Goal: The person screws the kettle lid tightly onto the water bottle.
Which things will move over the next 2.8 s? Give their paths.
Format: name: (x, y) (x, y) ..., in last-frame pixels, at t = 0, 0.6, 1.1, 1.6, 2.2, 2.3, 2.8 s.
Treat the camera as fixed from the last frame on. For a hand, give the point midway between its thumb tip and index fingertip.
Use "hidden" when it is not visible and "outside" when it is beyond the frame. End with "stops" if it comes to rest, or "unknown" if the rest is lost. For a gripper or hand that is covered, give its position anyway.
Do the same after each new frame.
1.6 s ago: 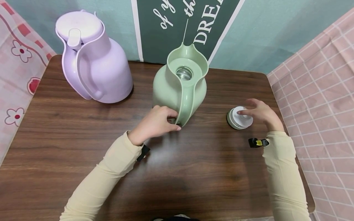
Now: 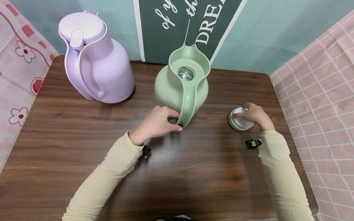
green and white kettle lid: (241, 119) (240, 119) (239, 119) (237, 118) (235, 109) (234, 107) hidden
right hand: (243, 110) (241, 111) (240, 111) (238, 111) (237, 102) (237, 100) unknown

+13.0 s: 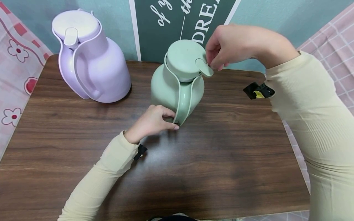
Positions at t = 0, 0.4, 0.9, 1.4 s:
right hand: (217, 65) (215, 67) (209, 62) (201, 57)

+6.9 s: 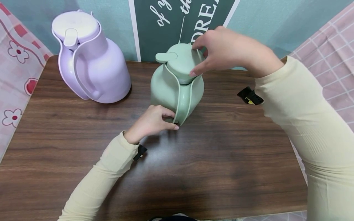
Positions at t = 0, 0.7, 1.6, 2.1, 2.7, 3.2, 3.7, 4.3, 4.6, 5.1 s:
right hand: (196, 65) (196, 60) (199, 69) (196, 58) (198, 68) (196, 66) (196, 61) (201, 69) (197, 68) (198, 66)

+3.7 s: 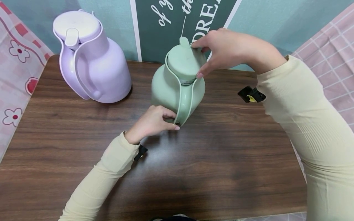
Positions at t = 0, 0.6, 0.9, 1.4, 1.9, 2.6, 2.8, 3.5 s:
right hand: (198, 62) (203, 69) (199, 69) (200, 67) (206, 69) (204, 60) (203, 59) (201, 64)

